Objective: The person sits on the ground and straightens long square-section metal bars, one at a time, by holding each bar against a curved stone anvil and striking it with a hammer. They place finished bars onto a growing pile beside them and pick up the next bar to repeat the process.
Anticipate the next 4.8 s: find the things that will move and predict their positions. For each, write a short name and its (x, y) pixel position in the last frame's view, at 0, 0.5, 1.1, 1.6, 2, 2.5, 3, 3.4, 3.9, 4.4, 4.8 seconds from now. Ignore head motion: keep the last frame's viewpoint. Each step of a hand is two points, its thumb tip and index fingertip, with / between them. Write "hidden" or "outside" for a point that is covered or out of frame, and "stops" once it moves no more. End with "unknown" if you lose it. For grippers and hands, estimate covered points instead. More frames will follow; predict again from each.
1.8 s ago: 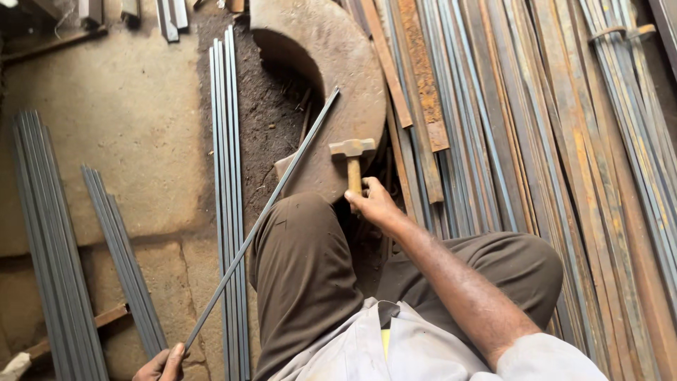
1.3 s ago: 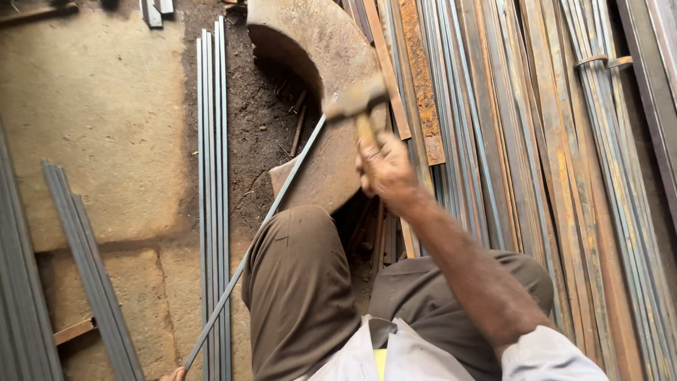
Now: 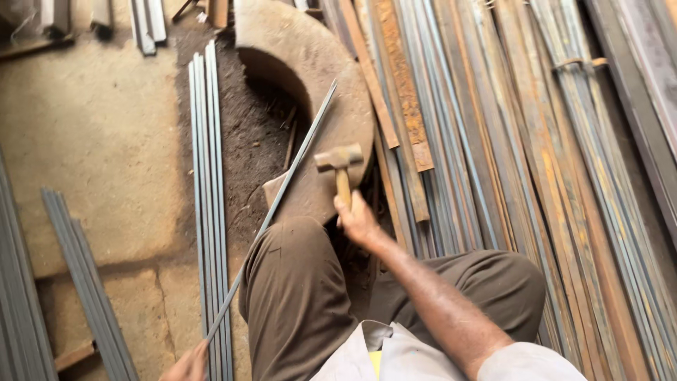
long gray square metal bar: (264, 224) (287, 167) (404, 149) (482, 120) (490, 115) (498, 111) (296, 127) (274, 205) (100, 314) (35, 357) hidden
left hand: (210, 336)/(208, 329) (227, 282)/(224, 277) (393, 177)/(400, 177) (468, 125)/(482, 142) (460, 122)/(478, 117) (473, 118)/(497, 121) (272, 167)/(270, 165) (250, 320)/(245, 325) outside outside (107, 370)/(100, 380)
right hand: (334, 192)/(342, 197) (355, 238)/(364, 216) (411, 249)/(378, 253) (524, 201)/(468, 211) (542, 193)/(488, 207) (549, 191)/(498, 211) (379, 266)/(375, 258) (385, 274)/(383, 263) (370, 287)/(369, 274) (382, 289)/(371, 266) (398, 296)/(378, 277)

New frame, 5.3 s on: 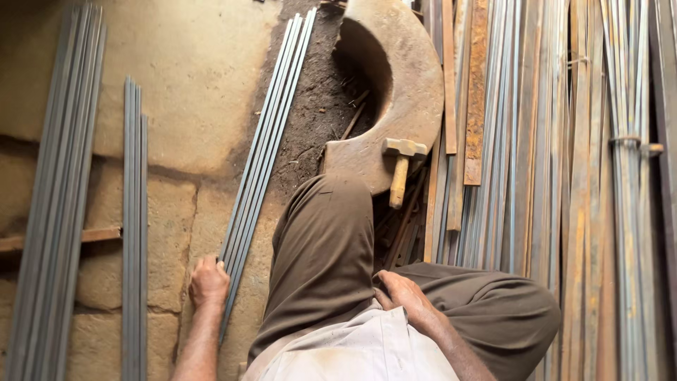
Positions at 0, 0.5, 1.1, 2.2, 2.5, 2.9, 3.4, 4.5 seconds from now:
hammer with wooden handle: (402, 166) (402, 166) (402, 166) (402, 166) (402, 166) (402, 166) (404, 162) (418, 145)
long gray square metal bar: (249, 169) (241, 169) (266, 145) (283, 199) (294, 194) (282, 206) (227, 241) (234, 235)
left hand: (223, 254)/(217, 250) (215, 256)/(220, 251) (220, 230)/(217, 234) (159, 264)/(141, 294) (176, 262)/(166, 272) (243, 226)/(237, 232) (160, 284)/(144, 302) (164, 297)/(152, 297)
right hand: (374, 291)/(377, 281) (371, 290)/(379, 283) (368, 289)/(372, 282) (365, 186)/(355, 163) (345, 173)/(350, 145) (362, 171)/(371, 142) (391, 170)/(391, 182) (399, 172)/(399, 175)

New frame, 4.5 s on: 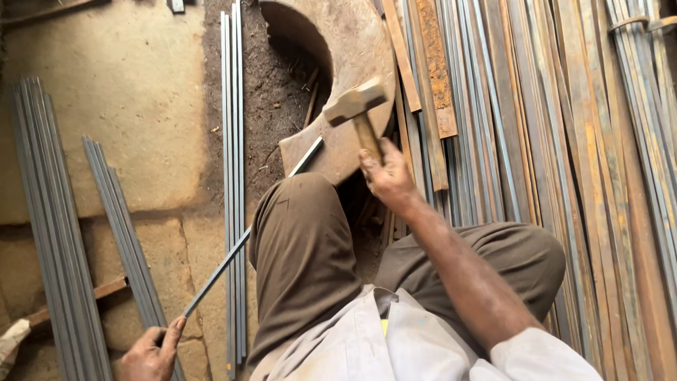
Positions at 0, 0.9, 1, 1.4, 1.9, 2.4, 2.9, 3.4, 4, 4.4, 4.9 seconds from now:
hammer with wooden handle: (361, 121) (389, 95) (389, 85) (356, 143) (354, 145) (359, 151) stops
long gray square metal bar: (235, 251) (234, 251) (232, 252) (245, 234) (288, 153) (302, 113) (377, 124) (516, 83) (521, 87) (523, 89) (379, 90)
left hand: (185, 325)/(176, 328) (185, 328)/(162, 348) (184, 327)/(161, 346) (204, 296)/(184, 310) (231, 275)/(227, 268) (250, 205)/(250, 190) (357, 170)/(360, 174) (487, 99)/(517, 101) (482, 99)/(524, 96) (484, 99)/(528, 98) (374, 87)/(376, 101)
right hand: (358, 150)/(363, 153) (389, 128)/(384, 136) (385, 124)/(382, 129) (351, 157)/(355, 169) (356, 195)/(369, 166) (378, 238)/(381, 217) (404, 242)/(388, 232) (561, 214)/(495, 201) (570, 202)/(504, 212) (573, 200)/(515, 202) (375, 249)/(364, 254)

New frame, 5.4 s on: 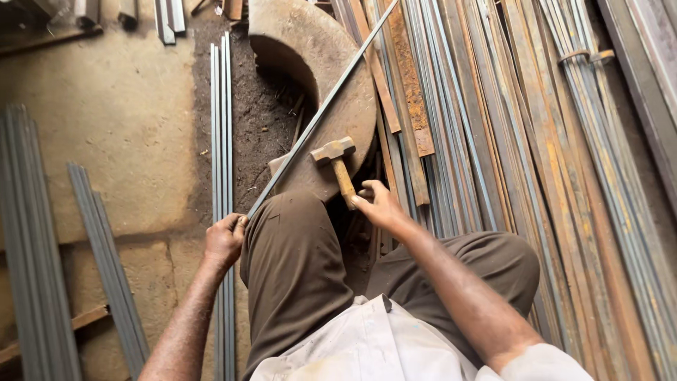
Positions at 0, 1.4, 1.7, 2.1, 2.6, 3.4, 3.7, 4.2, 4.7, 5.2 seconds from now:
hammer with wooden handle: (340, 167) (333, 103) (349, 96) (324, 113) (332, 94) (347, 166) (355, 165) stops
long gray square metal bar: (301, 143) (301, 153) (304, 153) (302, 160) (295, 163) (289, 150) (306, 110) (448, 112) (492, 97) (502, 97)
left hand: (249, 211)/(248, 211) (253, 235)/(252, 232) (251, 245)/(256, 247) (252, 246)/(256, 251) (248, 251)/(249, 244) (225, 256)/(223, 258) (254, 193)/(249, 203) (439, 141)/(455, 148) (465, 118)/(497, 115) (467, 118)/(506, 113)
right hand: (351, 196)/(361, 181) (337, 133)/(347, 125) (354, 127)/(355, 131) (334, 125)/(340, 116) (332, 119)/(341, 120) (339, 199)/(353, 182) (359, 218)/(368, 199) (480, 233)/(428, 242) (540, 200)/(473, 198) (542, 189)/(496, 202)

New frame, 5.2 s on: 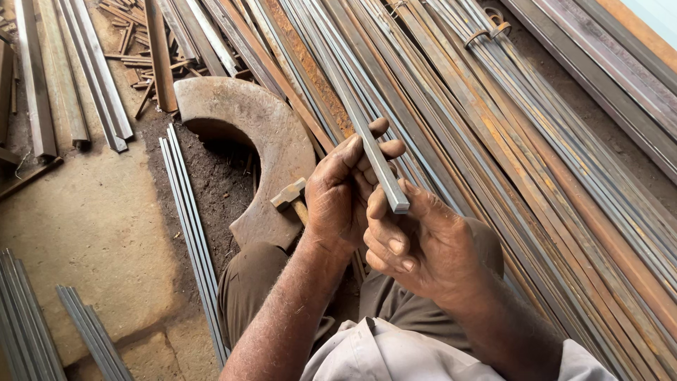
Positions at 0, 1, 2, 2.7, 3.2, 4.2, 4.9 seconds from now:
hammer with wooden handle: (298, 205) (295, 205) (280, 204) (216, 293) (216, 293) (216, 293) (288, 201)
long gray square metal bar: (358, 119) (264, 209) (268, 201) (247, 258) (68, 209) (199, 275) (253, 273)
left hand: (346, 142)/(380, 125) (235, 311)/(238, 311) (242, 317)/(247, 318) (221, 327)/(221, 343) (143, 305)/(150, 301) outside (237, 321)/(241, 333)
right hand: (415, 183)/(374, 208) (313, 220)/(324, 220) (309, 223)/(317, 227) (279, 162)/(277, 171) (55, 251)/(20, 227) (212, 309)/(199, 304) (308, 198)/(312, 206)

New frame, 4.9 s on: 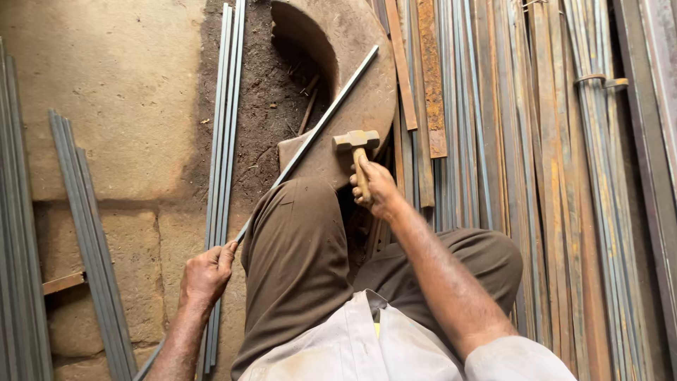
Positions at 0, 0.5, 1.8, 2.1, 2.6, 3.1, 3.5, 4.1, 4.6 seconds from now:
hammer with wooden handle: (359, 157) (382, 85) (355, 152) stops
long gray square metal bar: (264, 203) (270, 196) (314, 93) (397, 126) (508, 107) (526, 110) (522, 113) (332, 116) (229, 232)
left hand: (233, 243)/(228, 255) (232, 247)/(231, 252) (264, 157)/(263, 147) (393, 131)/(399, 136) (486, 94)/(498, 113) (492, 96)/(503, 113) (491, 91)/(488, 106) (333, 117)/(327, 123) (224, 361)/(219, 368)
right hand: (358, 158)/(353, 167) (361, 116)/(373, 107) (357, 241)/(358, 224) (414, 225)/(380, 223) (554, 191)/(493, 186) (562, 187)/(530, 185) (552, 190)/(530, 203) (391, 265)/(381, 259) (360, 262)/(354, 253)

